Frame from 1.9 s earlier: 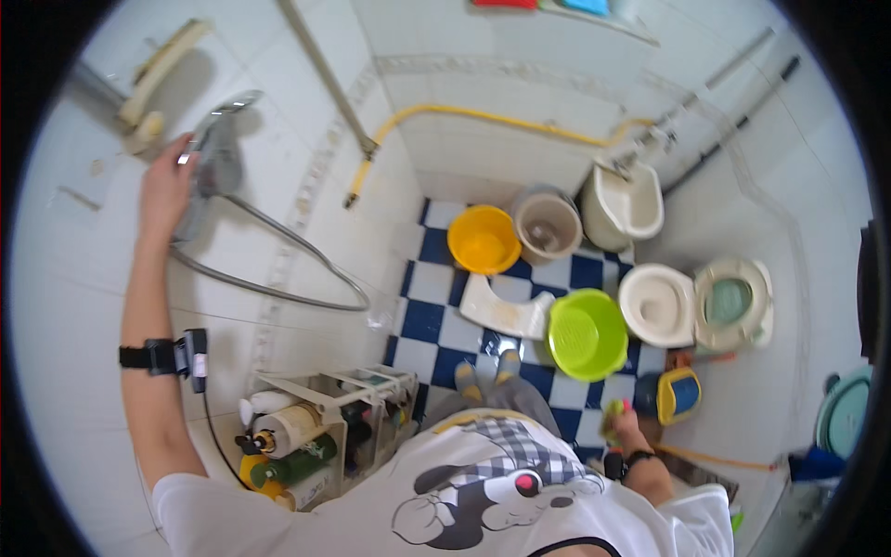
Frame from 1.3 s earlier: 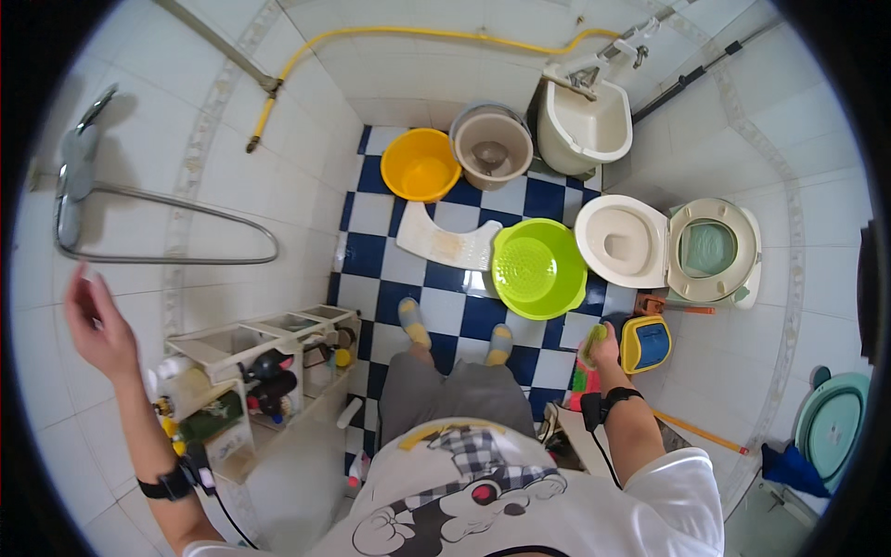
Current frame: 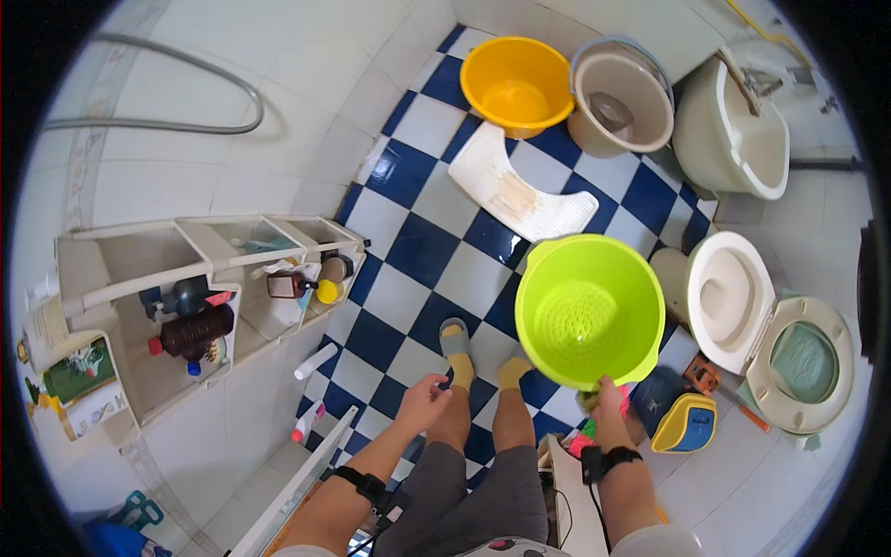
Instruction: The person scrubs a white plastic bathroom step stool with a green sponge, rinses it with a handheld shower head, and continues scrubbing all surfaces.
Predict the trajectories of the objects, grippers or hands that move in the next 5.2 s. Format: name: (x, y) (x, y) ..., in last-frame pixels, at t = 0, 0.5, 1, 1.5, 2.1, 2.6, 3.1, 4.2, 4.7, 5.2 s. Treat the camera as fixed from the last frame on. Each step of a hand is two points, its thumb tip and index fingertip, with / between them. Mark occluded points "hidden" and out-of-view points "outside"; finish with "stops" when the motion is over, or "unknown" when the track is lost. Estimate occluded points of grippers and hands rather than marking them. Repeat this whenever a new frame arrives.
white plastic step stool: (515, 198) (515, 198) (515, 198) (515, 198) (515, 198) (515, 198) (515, 198) (545, 224) (561, 247) (558, 248)
green scrub brush: (589, 401) (495, 361) (435, 292) (563, 358) (731, 444) (702, 406) (656, 355) (615, 289) (541, 244) (535, 232)
lime green plastic basin: (590, 312) (448, 268) (399, 208) (387, 188) stops
left hand: (450, 394)/(444, 380) (399, 405)/(396, 395) (378, 430)/(375, 423) (385, 427)/(383, 419) (335, 407)/(334, 401) (316, 323)/(320, 315) (299, 276)/(299, 260) (496, 205)/(472, 175) (496, 272)/(513, 243) (494, 271)/(515, 240)
right hand: (601, 374)/(597, 375) (497, 327)/(501, 328) (435, 261)/(441, 268) (453, 288)/(459, 284) (742, 426)/(741, 425) (613, 491)/(617, 486) (659, 337)/(657, 332) (604, 293)/(624, 294) (539, 256)/(549, 253) (543, 247)/(557, 240)

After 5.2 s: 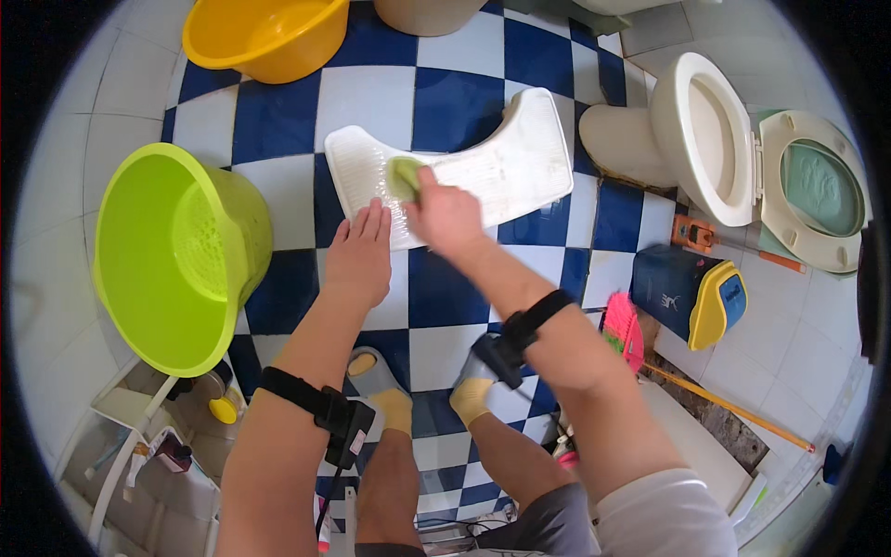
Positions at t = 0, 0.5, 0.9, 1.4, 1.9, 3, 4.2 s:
green scrub brush: (405, 178) (506, 160) (482, 199) (557, 133) (548, 96) (348, 195) (427, 228)
left hand: (379, 269)/(382, 208) (373, 260)/(382, 213) (374, 275)/(380, 210) (366, 271)/(379, 215) (365, 275)/(379, 217) (385, 287)/(385, 237) (341, 230)/(359, 191)
right hand: (430, 193)/(443, 171) (499, 180)/(518, 168) (481, 223)/(490, 200) (547, 146)/(569, 137) (535, 112)/(556, 109) (362, 207)/(359, 178) (428, 255)/(440, 235)

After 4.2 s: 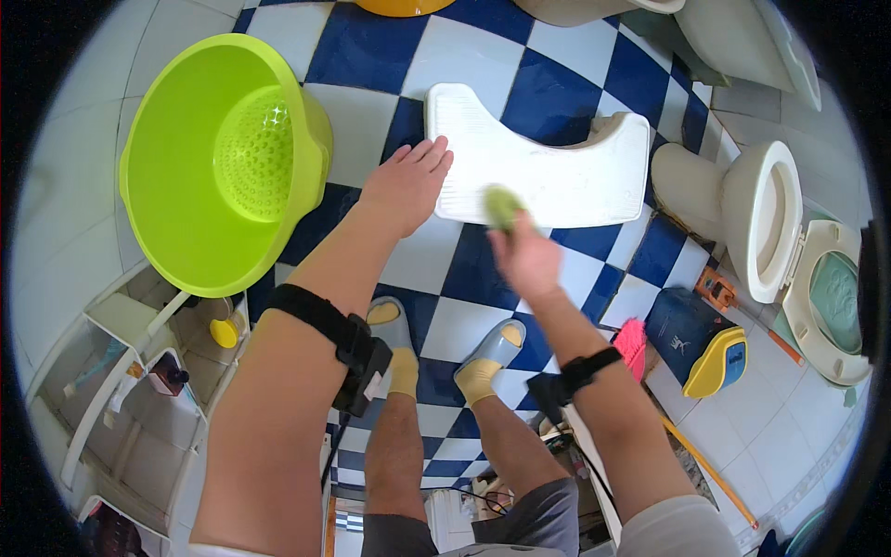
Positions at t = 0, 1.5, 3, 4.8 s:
green scrub brush: (501, 207) (621, 174) (618, 207) (566, 147)
left hand: (417, 183)/(446, 149) (394, 198)/(435, 153) (408, 196)/(434, 146) (483, 212)/(519, 178)
right hand: (495, 234)/(512, 218) (610, 190)/(626, 185) (606, 212)/(625, 216) (571, 164)/(585, 149)

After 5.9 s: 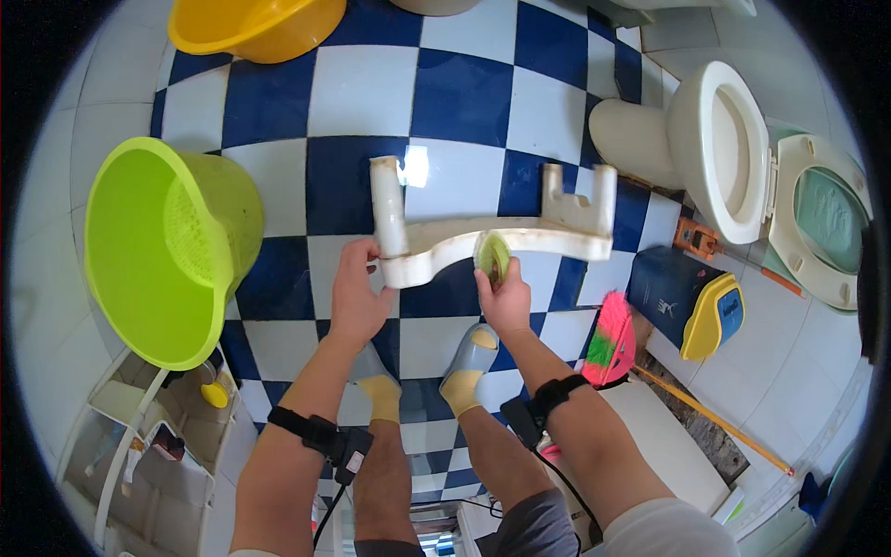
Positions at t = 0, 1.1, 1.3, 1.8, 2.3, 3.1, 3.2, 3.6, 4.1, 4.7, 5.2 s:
white plastic step stool: (484, 234) (508, 220) (503, 226) (510, 225) (485, 239) (505, 227) (502, 227) (487, 227) (452, 225) (432, 223) (414, 224)
green scrub brush: (491, 256) (469, 216) (456, 226) (456, 232) (580, 197) (591, 194) (600, 204) (489, 227) (577, 222) (590, 209) (557, 144)
left hand: (393, 278)/(377, 241) (422, 269)/(421, 233) (412, 276)/(411, 241) (419, 273)/(418, 235) (429, 302)/(427, 281) (445, 286)/(442, 260) (439, 290)/(433, 261) (421, 288)/(412, 262) (378, 297)/(362, 272) (348, 293)/(331, 272) (324, 300)/(313, 272)
right hand: (478, 269)/(501, 260) (459, 221)/(473, 213) (455, 235)/(467, 228) (456, 237)/(470, 232) (565, 212)/(586, 208) (572, 205)/(594, 209) (590, 192)/(605, 201) (484, 247)/(506, 234) (565, 235)/(585, 235) (579, 217)/(601, 212) (544, 142)/(570, 144)

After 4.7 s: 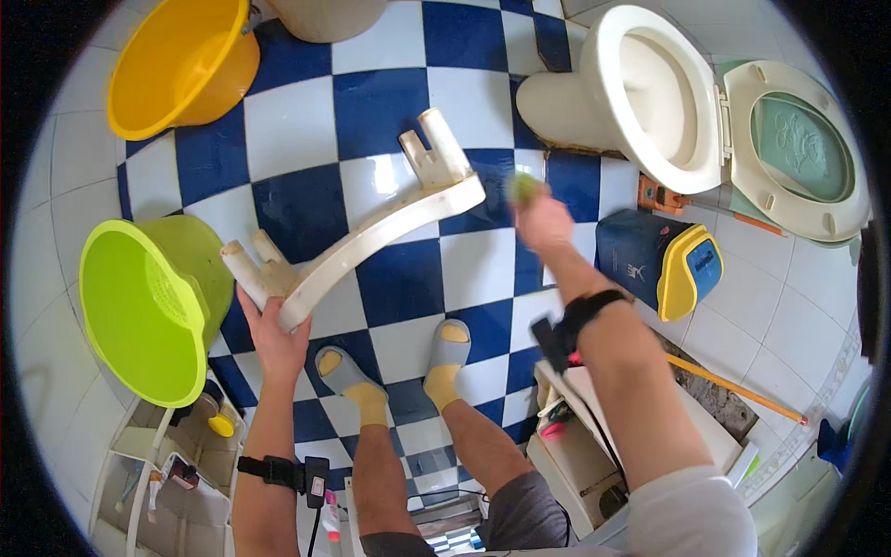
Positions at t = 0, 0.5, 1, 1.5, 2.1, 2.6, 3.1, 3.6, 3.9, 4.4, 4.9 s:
white plastic step stool: (366, 240) (353, 243) (356, 244) (376, 236) (381, 240) (394, 231) (403, 227) (405, 226) (405, 227) (404, 233) (407, 224)
green scrub brush: (523, 191) (470, 137) (446, 110) (370, 222) (395, 215) (451, 201) (404, 229) (379, 238) (387, 246) (466, 193) (387, 246)
left hand: (305, 317)/(285, 301) (288, 325)/(273, 304) (276, 311)/(264, 288) (319, 306)/(306, 279) (330, 290)/(317, 270) (333, 283)/(320, 264) (336, 279)/(325, 255) (339, 278)/(329, 255) (341, 283)/(330, 257) (338, 288)/(324, 265) (341, 285)/(328, 253)
right hand: (512, 202)/(536, 191) (454, 139)/(484, 133) (442, 131)/(468, 115) (363, 240)/(381, 219) (384, 227)/(402, 218) (445, 220)/(461, 203) (392, 237)/(414, 229) (369, 247)/(387, 234) (377, 254)/(396, 237) (464, 213)/(477, 197) (377, 255)/(397, 245)

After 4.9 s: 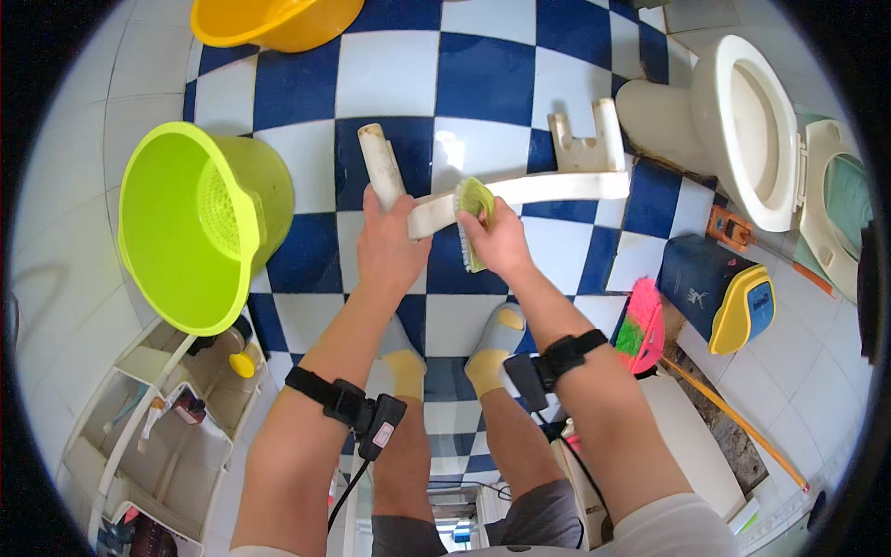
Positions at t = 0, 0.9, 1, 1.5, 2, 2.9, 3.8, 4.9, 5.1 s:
white plastic step stool: (504, 191) (518, 152) (505, 139) (455, 103) (425, 80) (487, 132) (468, 152) (486, 167) (467, 179)
green scrub brush: (473, 210) (526, 250) (513, 251) (507, 239) (499, 142) (545, 128) (425, 131) (330, 139) (577, 143)
left hand: (420, 238)/(413, 202) (442, 259)/(436, 228) (449, 260)/(442, 234) (466, 226)/(452, 212) (475, 217)/(458, 203) (485, 224)/(482, 210) (444, 245)/(434, 240) (437, 211)/(422, 207) (433, 235)/(429, 226)
right hand: (463, 216)/(483, 212) (514, 271)/(540, 266) (495, 280)/(521, 272) (494, 258)/(516, 240) (491, 174)/(518, 157) (518, 181)/(558, 153) (428, 184)/(440, 132) (340, 183)/(358, 147) (557, 171)/(584, 135)

